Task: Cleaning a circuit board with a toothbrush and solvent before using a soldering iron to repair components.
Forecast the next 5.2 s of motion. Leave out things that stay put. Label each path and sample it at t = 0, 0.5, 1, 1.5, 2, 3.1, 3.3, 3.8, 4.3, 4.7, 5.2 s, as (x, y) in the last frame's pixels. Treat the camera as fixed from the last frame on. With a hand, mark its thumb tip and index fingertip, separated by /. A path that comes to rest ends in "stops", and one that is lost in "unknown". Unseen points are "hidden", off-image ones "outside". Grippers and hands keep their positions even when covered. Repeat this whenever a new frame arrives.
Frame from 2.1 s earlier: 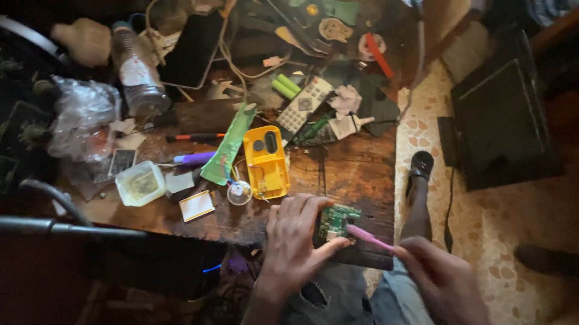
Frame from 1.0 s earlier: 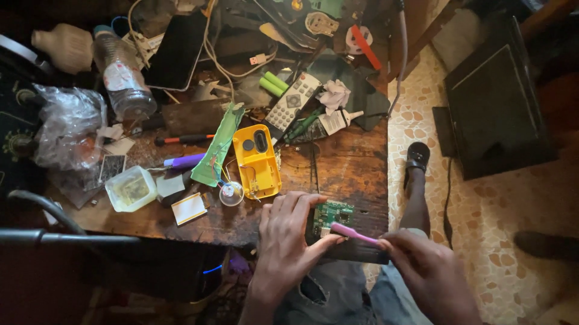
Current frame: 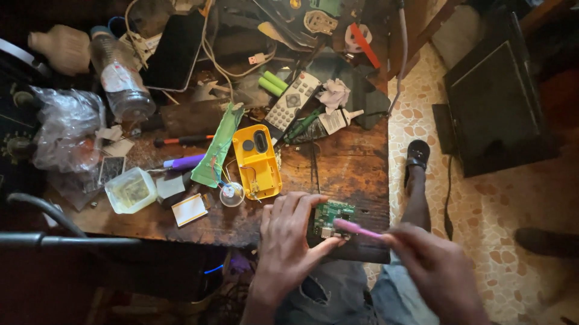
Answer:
pink toothbrush: (377, 236) (363, 242) (420, 241) (389, 181) (343, 169) hidden hidden hidden (344, 183) stops
green circuit board: (333, 219) (333, 220) (333, 222) (331, 219) (326, 222) (319, 234) (317, 232) (313, 227) (323, 224) (331, 229) (321, 215)
clear plastic bottle with blue cap: (119, 76) (119, 76) (119, 76) (119, 76) (119, 76) (119, 76) (103, 57) (111, 42) (474, 206) (419, 198) (403, 227)
left hand: (344, 241)/(326, 202) (344, 239)/(325, 203) (343, 243)/(324, 204) (347, 238)/(319, 204) (346, 240)/(310, 211) (334, 242)/(308, 196) (320, 243)/(297, 194) (331, 242)/(301, 197) (345, 250)/(304, 205) (346, 245)/(312, 208) (328, 242)/(311, 204)
right hand: (387, 245)/(389, 237) (369, 249)/(376, 251) (430, 251)/(428, 247) (399, 206)/(398, 186) (345, 182)/(345, 171) (125, 127)/(126, 77) (93, 112)/(111, 55) (118, 73)/(135, 42) (504, 242)/(460, 207) (477, 209)/(430, 191) (480, 226)/(432, 192)

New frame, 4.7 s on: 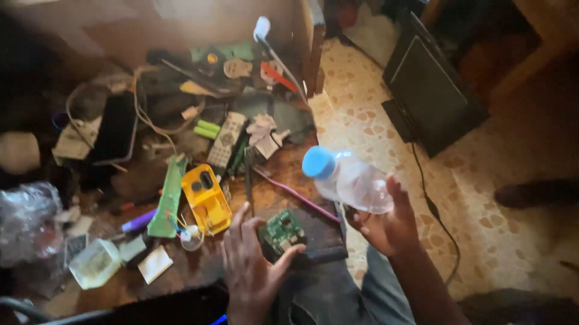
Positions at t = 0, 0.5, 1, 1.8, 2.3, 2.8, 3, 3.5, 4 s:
green circuit board: (283, 233) (274, 224) stops
clear plastic bottle with blue cap: (351, 181) (330, 210) (362, 176) (329, 187) (334, 186) (336, 186) (337, 185) (333, 187) (318, 190)
left hand: (301, 244)/(261, 220) (288, 247)/(262, 218) (291, 247)/(255, 215) (285, 241)/(256, 225) stops
right hand: (391, 175)/(356, 172) (371, 187)/(343, 173) (390, 164)/(380, 128) (340, 187)/(328, 144) (340, 176)/(337, 141) (343, 174)/(339, 140) (344, 175)/(340, 141) (342, 184)/(334, 143) (310, 194)/(311, 150)

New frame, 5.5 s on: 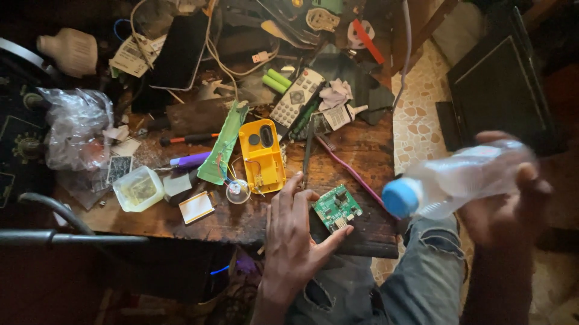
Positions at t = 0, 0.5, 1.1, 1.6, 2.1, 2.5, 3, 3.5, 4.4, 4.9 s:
pink toothbrush: (356, 178) (356, 178) (356, 178) (356, 178) (405, 224) (371, 244) (367, 237) (374, 255) (367, 231) (365, 226)
green circuit board: (337, 209) (336, 212) (328, 223) (335, 213) (338, 211) (338, 209) (339, 205) stops
clear plastic bottle with blue cap: (460, 180) (228, 116) (88, 100) (124, 107) stops
right hand: (524, 174)/(482, 140) (238, 191)/(224, 108) (112, 130)/(115, 119) (351, 169)/(359, 168) (410, 256)/(406, 211) (383, 284)/(373, 243) (374, 282)/(370, 237) (392, 299)/(386, 255) (377, 276)/(370, 232) (372, 269)/(368, 224)

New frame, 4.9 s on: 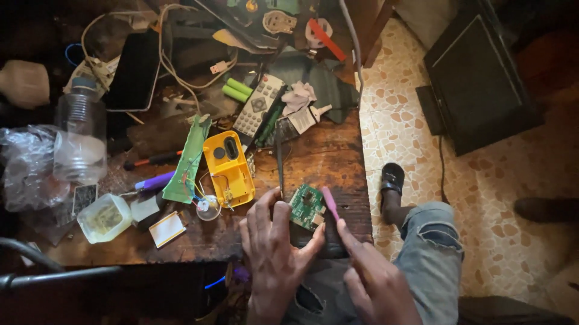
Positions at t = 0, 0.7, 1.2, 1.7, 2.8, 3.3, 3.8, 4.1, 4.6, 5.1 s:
pink toothbrush: (340, 225) (342, 227) (342, 229) (342, 232) (357, 218) (357, 214) (358, 220) (358, 223) (361, 220) (344, 224)
right hand: (350, 267)/(342, 223) (359, 269)/(347, 227) (361, 270)/(350, 229) (358, 271)/(347, 230) (368, 261)/(354, 220) (365, 262)/(354, 220) (369, 263)/(357, 223) (375, 263)/(360, 220) (374, 263)/(359, 221) (364, 263)/(351, 218)

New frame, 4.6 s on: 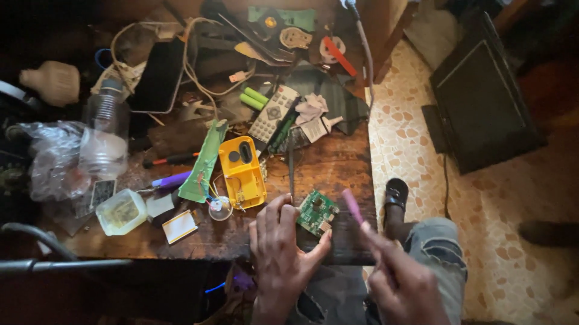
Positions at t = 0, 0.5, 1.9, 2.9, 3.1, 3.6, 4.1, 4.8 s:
pink toothbrush: (365, 227) (349, 230) (345, 202) (344, 201) (344, 202) (347, 201) (347, 201) (363, 208)
green circuit board: (317, 213) (313, 212) (276, 213) (228, 219) (232, 218) (245, 218) (282, 223) (310, 226)
left hand: (325, 231)/(299, 216) (324, 233)/(298, 215) (262, 236)/(276, 218) (204, 235)/(249, 218) (207, 235)/(251, 209) (222, 233)/(261, 216) (266, 236)/(290, 236) (312, 242)/(295, 235)
right hand: (377, 271)/(363, 228) (367, 270)/(355, 225) (350, 232)/(347, 203) (344, 229)/(345, 203) (344, 230)/(345, 204) (345, 229)/(344, 205) (344, 230)/(343, 206) (343, 232)/(348, 222)

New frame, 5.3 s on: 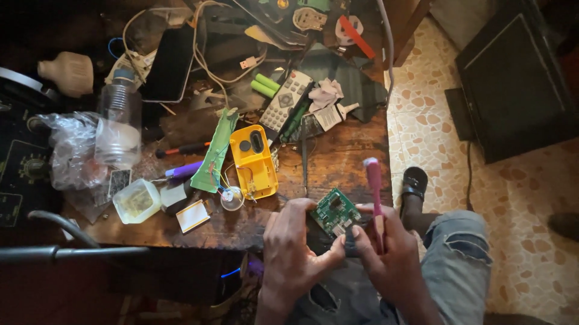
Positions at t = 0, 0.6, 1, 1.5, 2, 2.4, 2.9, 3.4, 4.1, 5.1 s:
pink toothbrush: (377, 208) (380, 206) (382, 209) (380, 211) (380, 212) (386, 213) (367, 216) (392, 212) (400, 210) (401, 215)
right hand: (356, 229)/(359, 210) (357, 227)/(365, 209) (358, 231)/(366, 213) (358, 231)/(366, 211) (360, 231)/(367, 212) (358, 234)/(366, 214) (358, 236)/(349, 228) (356, 235)/(372, 227) (356, 235)/(369, 216) (363, 238)/(371, 217)

